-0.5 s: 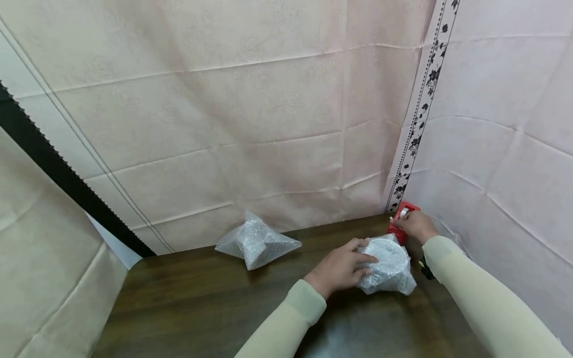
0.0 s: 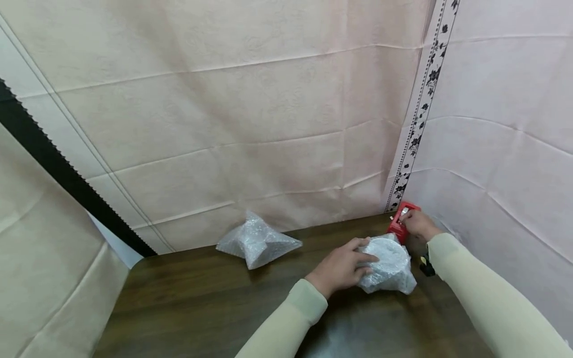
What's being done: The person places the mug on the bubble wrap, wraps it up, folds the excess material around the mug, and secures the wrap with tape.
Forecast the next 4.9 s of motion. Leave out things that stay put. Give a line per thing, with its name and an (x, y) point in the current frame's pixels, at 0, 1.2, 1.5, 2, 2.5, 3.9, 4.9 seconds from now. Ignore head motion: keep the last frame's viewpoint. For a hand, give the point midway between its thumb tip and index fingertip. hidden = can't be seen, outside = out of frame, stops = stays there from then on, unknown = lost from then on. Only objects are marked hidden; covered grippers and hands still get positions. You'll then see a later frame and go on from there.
piece of clear tape: hidden hidden hidden (403, 225) (404, 224) (371, 263) (375, 277)
right hand: (402, 223) (399, 225) (408, 226) (404, 225) (403, 230) (374, 263) (371, 281)

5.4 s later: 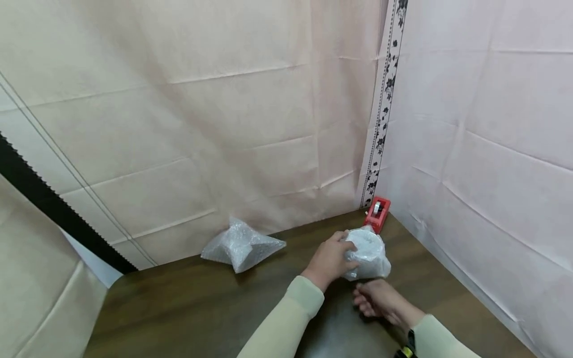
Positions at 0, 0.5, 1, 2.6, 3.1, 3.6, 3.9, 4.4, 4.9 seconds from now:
bubble-wrapped mug: (366, 254) (365, 253) (364, 252) (365, 254) (365, 254) (366, 253) (364, 255) (342, 256) (317, 245)
left hand: (357, 258) (356, 255) (356, 254) (355, 259) (356, 259) (355, 257) (355, 260) (333, 260) (310, 249)
right hand: (352, 286) (376, 223) (370, 226) (367, 232) unknown

